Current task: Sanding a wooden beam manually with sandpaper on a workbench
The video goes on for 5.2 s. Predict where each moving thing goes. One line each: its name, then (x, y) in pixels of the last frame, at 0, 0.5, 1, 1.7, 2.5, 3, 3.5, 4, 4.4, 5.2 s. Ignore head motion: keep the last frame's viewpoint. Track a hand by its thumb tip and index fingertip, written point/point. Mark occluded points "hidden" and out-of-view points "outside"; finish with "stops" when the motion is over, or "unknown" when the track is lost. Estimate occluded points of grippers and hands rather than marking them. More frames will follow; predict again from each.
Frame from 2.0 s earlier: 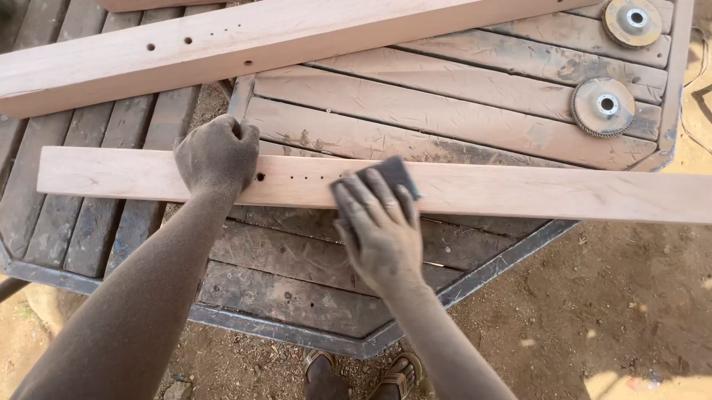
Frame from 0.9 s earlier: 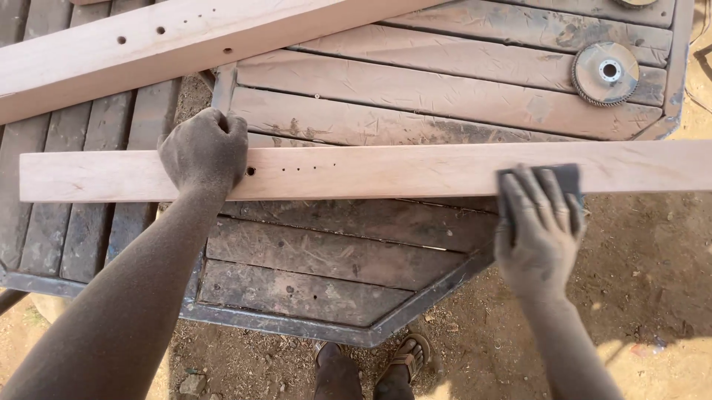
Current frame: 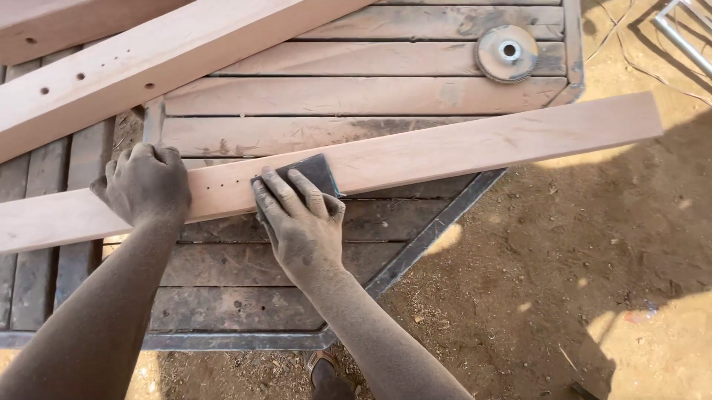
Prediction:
dark folded sandpaper: (298, 183) (521, 134) (405, 157) (465, 166) (423, 183) (505, 174) (635, 136) (380, 158) (652, 102) (653, 115)
left hand: (158, 149)/(164, 163) (247, 123)/(251, 159) (244, 136)/(251, 163) (243, 138)/(251, 162) (242, 139)/(249, 164) (240, 140)/(247, 163) (242, 137)/(248, 160) (243, 139)/(246, 159) stops
right hand: (261, 205)/(254, 184) (482, 155)/(485, 131) (382, 190)/(373, 162) (431, 189)/(429, 163) (396, 217)/(391, 188) (462, 191)/(474, 164) (595, 145)/(607, 119) (354, 192)/(344, 164) (617, 114)/(620, 88) (614, 109)/(622, 87)

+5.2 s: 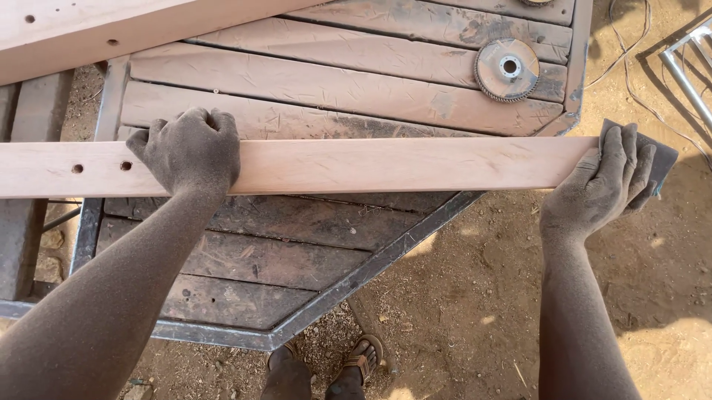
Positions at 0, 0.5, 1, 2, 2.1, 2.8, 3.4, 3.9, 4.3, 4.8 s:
narrow wooden beam with drilled holes: (306, 166) (302, 166) (305, 167) (309, 165) (307, 166) (341, 167) (323, 178) (288, 204) (215, 223) (227, 221)
dark folded sandpaper: (636, 162) (386, 165) (497, 155) (452, 164) (359, 170) (468, 189) (157, 182) (94, 231) (273, 207) (39, 233)
left hand: (212, 115)/(214, 134) (215, 113)/(209, 127) (213, 113)/(213, 129) (205, 111)/(210, 135) (204, 112)/(208, 133) (116, 206)/(84, 108) (11, 243)/outside (41, 264)/outside outside (22, 289)/outside
right hand: (599, 149)/(613, 127) (343, 182)/(349, 153) (460, 156)/(467, 135) (414, 170)/(425, 153) (312, 182)/(324, 160) (440, 185)/(462, 162) (133, 219)/(130, 183) (51, 258)/(59, 221) (255, 220)/(260, 188) (12, 264)/(15, 229)

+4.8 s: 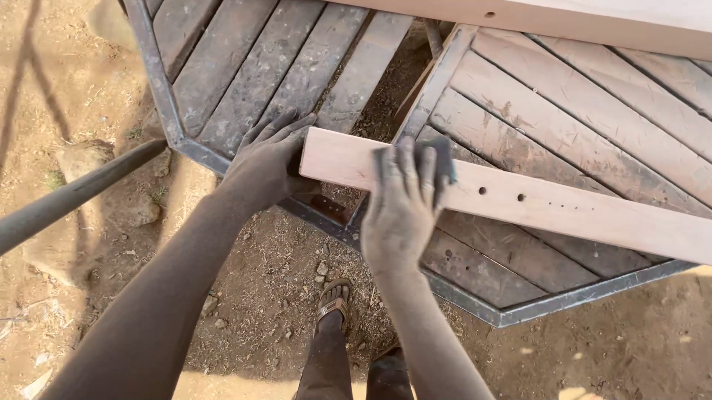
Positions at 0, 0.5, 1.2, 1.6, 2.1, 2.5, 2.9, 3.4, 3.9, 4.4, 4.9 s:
narrow wooden beam with drilled holes: (656, 231) (634, 223) (646, 217) (645, 223) (625, 220) (620, 219) (605, 214) (590, 215) (609, 215) (647, 223) (656, 219)
dark folded sandpaper: (414, 163) (532, 207) (507, 206) (371, 162) (394, 169) (389, 176) (381, 178) (373, 175) (425, 180) (338, 179) (461, 191)
left hand: (318, 195)/(314, 131) (331, 179)/(313, 124) (336, 177)/(316, 127) (329, 181)/(314, 124) (335, 181)/(313, 126) (330, 182)/(312, 126) (325, 180)/(312, 122) (333, 177)/(311, 122) (329, 182)/(309, 124) (335, 167)/(323, 132) (333, 176)/(314, 129)
right hand: (375, 180)/(386, 151) (496, 216)/(519, 189) (475, 225)/(487, 201) (345, 196)/(340, 164) (373, 205)/(364, 175) (370, 215)/(356, 184) (369, 219)/(352, 190) (353, 209)/(343, 182) (402, 220)/(402, 183) (305, 215)/(306, 181) (424, 207)/(437, 180)

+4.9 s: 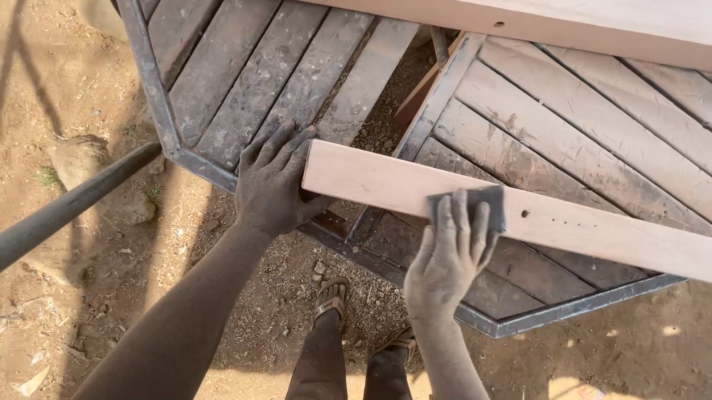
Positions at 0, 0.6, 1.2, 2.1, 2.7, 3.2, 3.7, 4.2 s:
narrow wooden beam with drilled holes: (665, 250) (692, 254) (683, 254) (682, 257) (675, 254) (670, 253) (664, 255) (678, 254)
dark folded sandpaper: (467, 210) (570, 235) (319, 189) (602, 273) (571, 251) (534, 240) (625, 272) (613, 268)
left hand: (337, 191)/(318, 144) (339, 192)/(321, 144) (310, 172)/(316, 142) (341, 198)/(333, 144) (345, 198)/(334, 142) (343, 197)/(332, 144) stops
right hand: (429, 225)/(443, 198) (531, 251)/(546, 230) (296, 232)/(285, 201) (566, 267)/(586, 254) (536, 267)/(542, 245) (486, 245)/(511, 230) (591, 261)/(616, 250) (586, 269)/(599, 252)

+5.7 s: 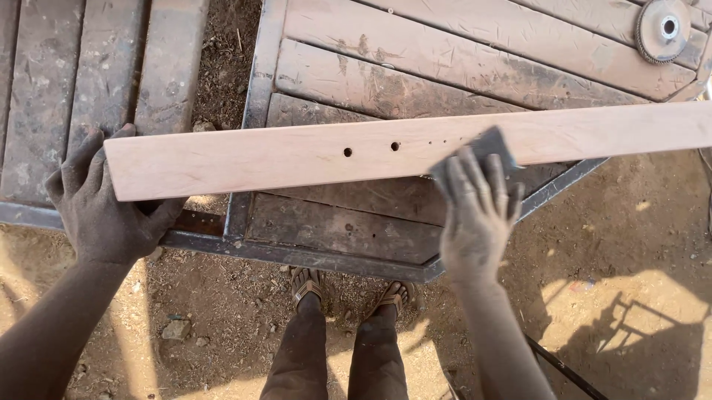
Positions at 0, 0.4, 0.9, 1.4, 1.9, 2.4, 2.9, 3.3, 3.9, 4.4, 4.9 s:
narrow wooden beam with drilled holes: (562, 134) (555, 135) (557, 137) (561, 137) (556, 133) (531, 127) (502, 127) (509, 129) (474, 130) (410, 136) (288, 150)
dark folded sandpaper: (474, 162) (383, 179) (455, 182) (368, 170) (503, 142) (458, 136) (281, 127) (193, 155) (221, 138) (115, 140) (275, 154)
left hand: (184, 192)/(137, 132) (186, 193)/(139, 133) (186, 190)/(138, 131) (190, 190)/(148, 135) (180, 193)/(128, 127) (174, 192)/(123, 136) (172, 185)/(113, 139) (171, 187)/(115, 139) (169, 185)/(112, 139) (159, 188)/(112, 140) (153, 192)/(94, 137)
right hand: (448, 195)/(451, 161) (340, 208)/(358, 172) (415, 197)/(439, 173) (331, 197)/(336, 168) (471, 145)/(487, 123) (433, 154)/(444, 125) (268, 173)/(248, 141) (173, 206)/(154, 165) (205, 184)/(191, 147) (103, 194)/(80, 150) (237, 178)/(262, 147)

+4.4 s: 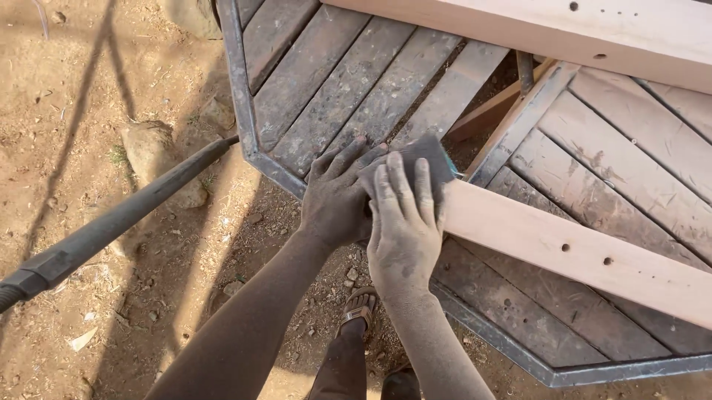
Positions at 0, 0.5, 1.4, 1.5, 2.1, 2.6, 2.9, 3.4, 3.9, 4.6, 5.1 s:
narrow wooden beam with drilled holes: (701, 293) (557, 245) outside outside outside outside outside outside outside (691, 292) (669, 282)
dark folded sandpaper: (407, 169) (536, 239) (543, 236) (553, 242) outside outside (651, 295) outside (666, 275) outside outside
left hand: (388, 206)/(389, 162) (394, 211)/(383, 156) (388, 195)/(380, 159) (411, 187)/(406, 154) (523, 168)/(493, 192) (511, 169)/(488, 190) (509, 172)/(488, 191) (499, 169)/(482, 187) (486, 162)/(468, 172) (474, 153)/(454, 168) (472, 150)/(448, 164)
right hand: (370, 200)/(380, 165) (491, 242)/(514, 224) (503, 246)/(537, 219) (507, 251)/(534, 228) outside outside (596, 298)/(627, 275) (688, 298)/outside (622, 275)/(645, 253) (676, 314)/(705, 290) outside

